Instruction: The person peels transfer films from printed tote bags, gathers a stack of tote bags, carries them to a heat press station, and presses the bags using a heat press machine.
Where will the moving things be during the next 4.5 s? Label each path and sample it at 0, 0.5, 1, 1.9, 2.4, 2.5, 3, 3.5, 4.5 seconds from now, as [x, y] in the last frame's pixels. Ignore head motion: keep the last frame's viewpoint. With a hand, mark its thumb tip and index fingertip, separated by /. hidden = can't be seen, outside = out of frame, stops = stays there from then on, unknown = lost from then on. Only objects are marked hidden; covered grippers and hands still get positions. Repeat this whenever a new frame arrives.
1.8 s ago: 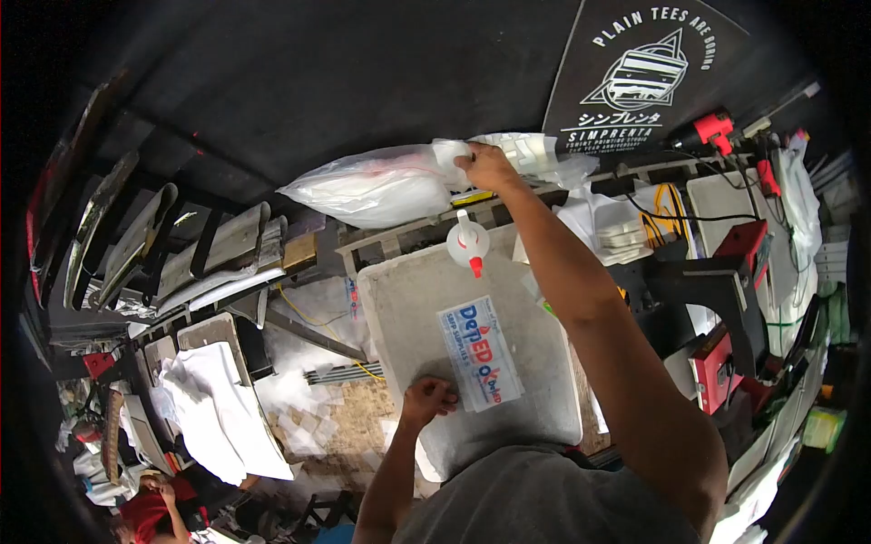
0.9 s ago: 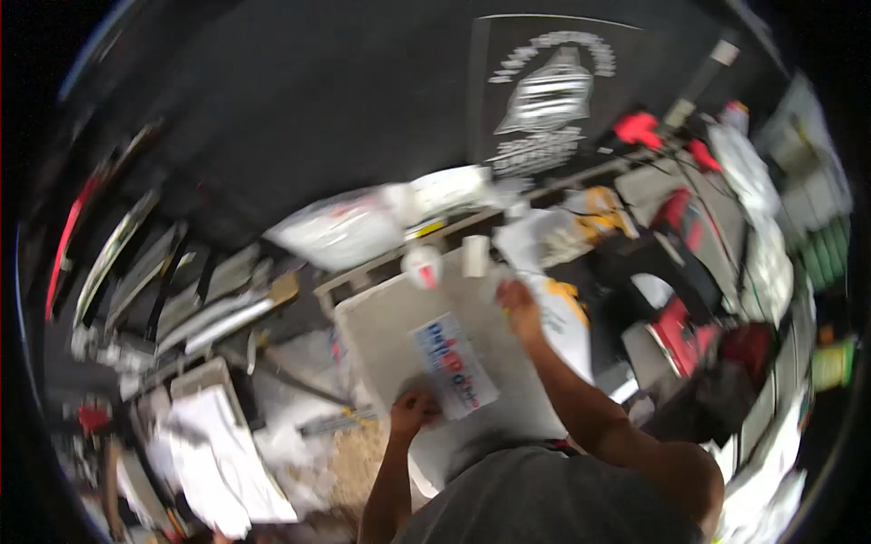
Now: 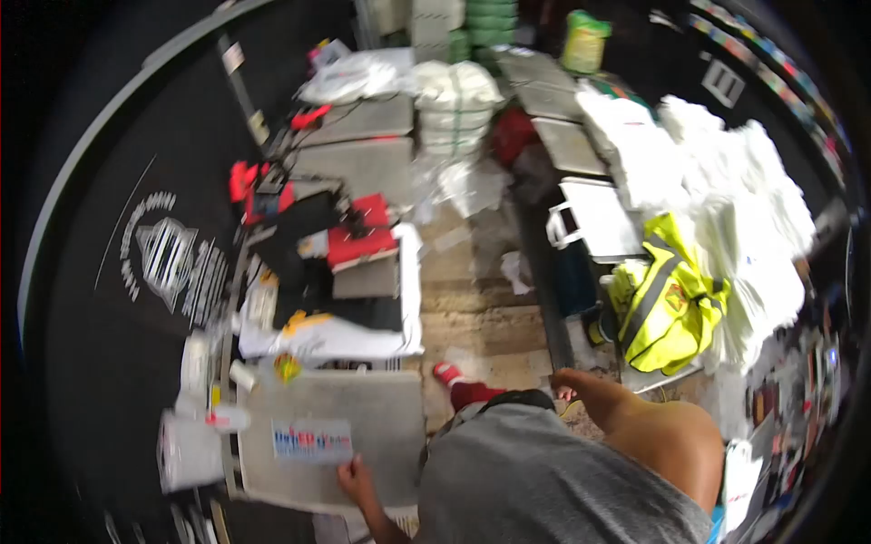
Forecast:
left hand: [358, 453]/[358, 464] [381, 417]/[389, 424] [357, 392]/[337, 393] [272, 364]/[266, 357] [160, 378]/[161, 375] [161, 392]/[161, 387] [168, 402]/[164, 399] [190, 392]/[189, 384] [178, 377]/[180, 375]
right hand: [557, 386]/[559, 393] [519, 330]/[520, 334] [549, 302]/[552, 306] [545, 312]/[548, 312] [528, 310]/[532, 314] [532, 316]/[536, 320] [544, 317]/[549, 321] [543, 323]/[546, 328] [554, 328]/[556, 335]

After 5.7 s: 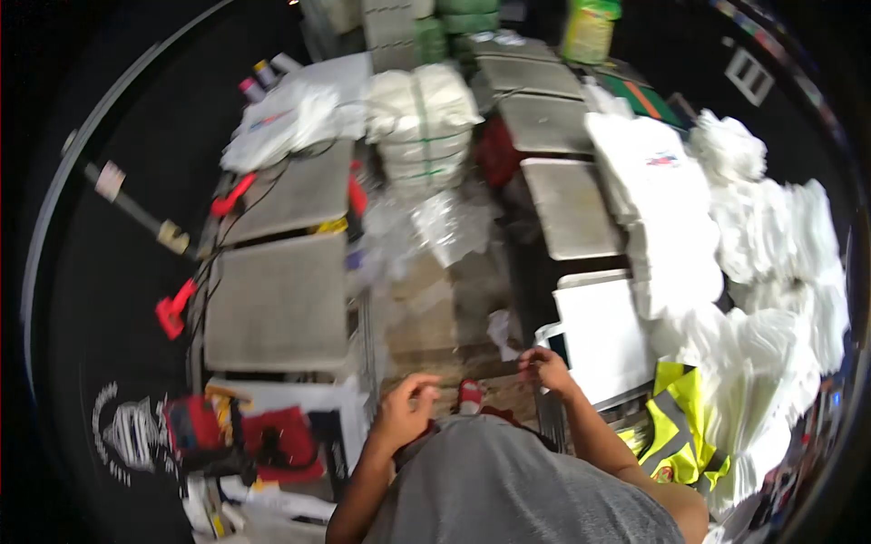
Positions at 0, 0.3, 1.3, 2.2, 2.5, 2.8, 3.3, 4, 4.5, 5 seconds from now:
white printed tote bag: [279, 125] [279, 125] [279, 125] [277, 131] [294, 140] [300, 145] [303, 203] [319, 232] [302, 315] [291, 329]
white printed tote bag: hidden hidden hidden hidden hidden hidden hidden [292, 182] [309, 218] [311, 218]
left hand: [430, 387]/[434, 376] [466, 233]/[481, 221] [279, 137]/[275, 135] [285, 116]/[282, 120] [265, 146]/[255, 153] [282, 154]/[277, 161] [304, 219]/[302, 228] [329, 254]/[331, 263] [319, 344]/[323, 351] [317, 350]/[314, 361]
right hand: [531, 357]/[524, 356] [527, 293]/[523, 294] [353, 116]/[355, 123] [296, 118]/[297, 125] [311, 116]/[315, 124] [320, 115]/[323, 121] [320, 162]/[321, 166] [325, 187]/[329, 187] stops

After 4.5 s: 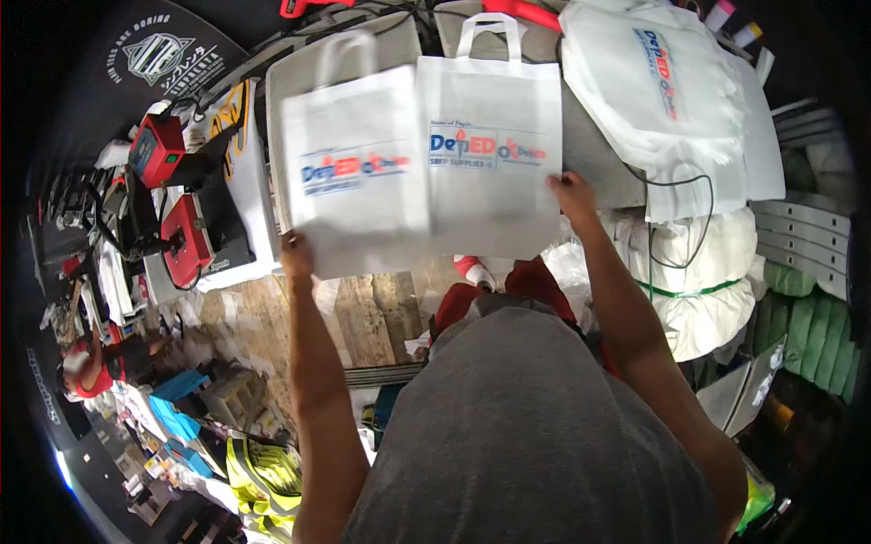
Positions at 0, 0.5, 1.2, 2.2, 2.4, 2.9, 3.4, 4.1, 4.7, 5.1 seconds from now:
white printed tote bag: [355, 173] [331, 167] stops
translucent transfer film: [487, 150] [494, 152] [497, 154] [496, 153] [497, 151] [500, 150] [503, 151] [512, 172] [382, 317] hidden
left hand: [302, 230]/[301, 230] [292, 232]/[284, 227] [441, 137]/[434, 120] [441, 124]/[434, 119] [439, 123]/[430, 122] [443, 134]/[441, 132] [464, 164]/[464, 158] [503, 211]/[504, 205] [415, 319]/[414, 312] [428, 247]/[430, 252]
right hand: [548, 174]/[555, 179] [555, 182]/[562, 176] [560, 174]/[567, 159] stops

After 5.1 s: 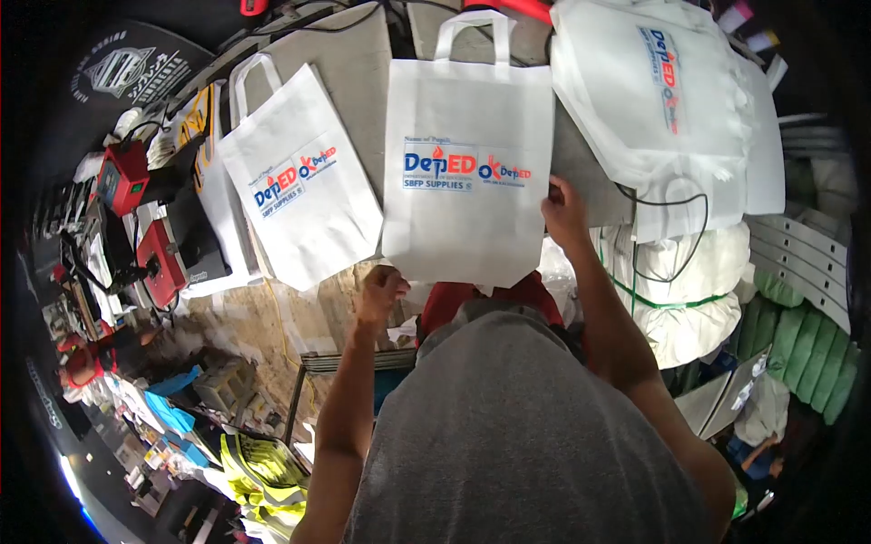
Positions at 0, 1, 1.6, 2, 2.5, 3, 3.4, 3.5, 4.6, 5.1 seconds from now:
white printed tote bag: [467, 170] [300, 186] [293, 181] stops
white printed tote bag: [651, 82] [651, 82] [651, 82] [660, 77] [564, 223] [541, 212] [511, 218] [508, 216] [482, 219] [481, 214]
translucent transfer film: [660, 79] [660, 79] [660, 79] [669, 82] [549, 235] [534, 218] [518, 222] [515, 222] [483, 199] [523, 187]
left hand: [397, 268]/[400, 271] [295, 276]/[283, 273] [284, 280]/[266, 276] [353, 279]/[351, 270] [463, 189]/[466, 189] [467, 209]/[475, 206] [462, 230]/[466, 216] [454, 234]/[457, 217] [422, 246]/[429, 224] [412, 238]/[417, 221]
right hand: [546, 195]/[548, 178] [382, 175]/[387, 151] [633, 144]/[648, 126] [609, 134]/[611, 131] [565, 255]/[565, 249] [517, 251]/[534, 227] [482, 244]/[495, 227] [488, 236]/[494, 225] [512, 195]/[513, 194] [570, 179]/[567, 182]

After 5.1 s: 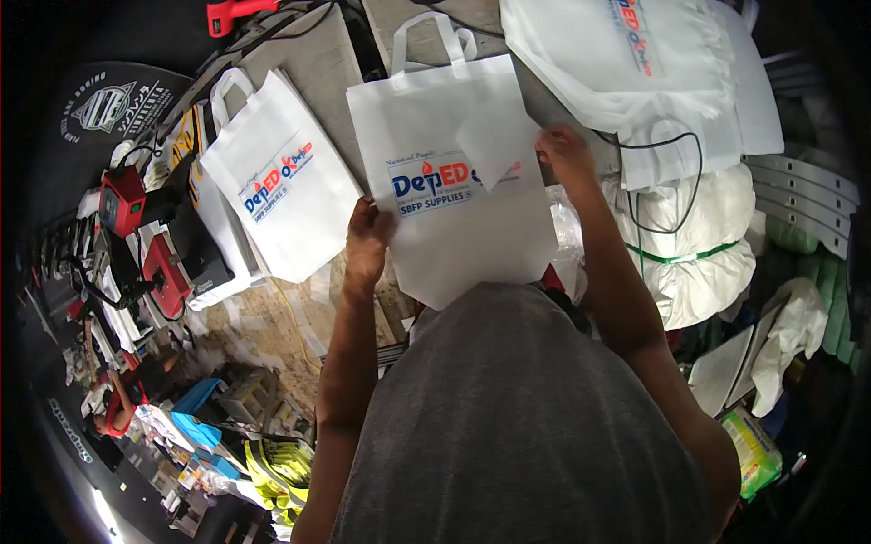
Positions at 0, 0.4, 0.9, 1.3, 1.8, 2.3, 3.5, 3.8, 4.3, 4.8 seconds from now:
white printed tote bag: [453, 177] [446, 175] [443, 176] [385, 166] [276, 181] stops
translucent transfer film: [497, 147] [523, 152] [582, 148] [600, 271] hidden hidden hidden hidden hidden hidden
stack of white printed tote bags: [619, 41] [619, 41] [619, 41] [619, 41] [619, 41] [619, 41] [619, 41] [619, 41] [623, 26] [619, 12]
left hand: [387, 209]/[390, 193] [381, 185]/[378, 176] [374, 192]/[371, 185] [319, 193]/[302, 171] [229, 223]/[215, 219] [278, 198]/[275, 188] [416, 266]/[417, 260] [424, 274]/[423, 267] [436, 246]/[433, 241] [434, 232]/[429, 229]
right hand: [539, 129]/[538, 133] [573, 148]/[572, 154] [642, 165]/[639, 168] [625, 264]/[620, 266] [600, 238]/[598, 235] [599, 272]/[600, 270] [634, 82]/[647, 69] [577, 112]/[592, 84] [663, 78]/[648, 95] [654, 58]/[643, 49]

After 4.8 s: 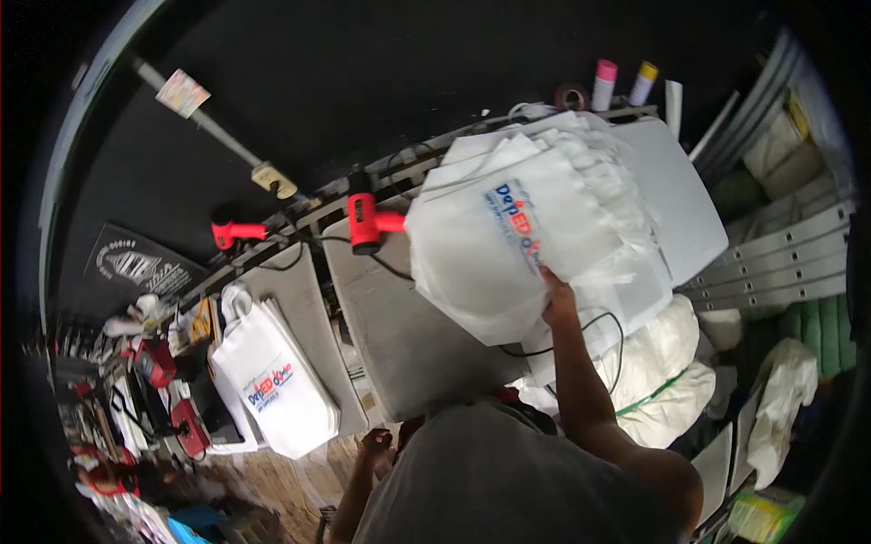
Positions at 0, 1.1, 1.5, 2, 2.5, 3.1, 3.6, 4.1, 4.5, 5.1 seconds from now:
stack of white printed tote bags: [514, 228] [237, 380] [269, 378] [262, 379] [283, 397] stops
bunch of white printed tote bags: hidden [521, 193] [521, 193] [521, 193] [521, 193] [521, 193] [521, 193] [535, 193] [556, 162] [567, 196]
left hand: [389, 432]/[388, 429] [219, 423]/[219, 411] [245, 417]/[246, 413] [233, 383]/[229, 383] [242, 414]/[240, 408] [427, 305]/[429, 275] [506, 232]/[524, 212] [518, 239]/[534, 221] [532, 168]/[546, 165] [531, 202]/[539, 187]
right hand: [545, 269]/[538, 260] [256, 370]/[262, 358] [302, 384]/[301, 350] [283, 383]/[286, 349] [433, 318]/[446, 312] [495, 260]/[499, 260] [566, 269]/[562, 274] [567, 263]/[557, 267] [568, 262]/[556, 265] [564, 270]/[563, 266]

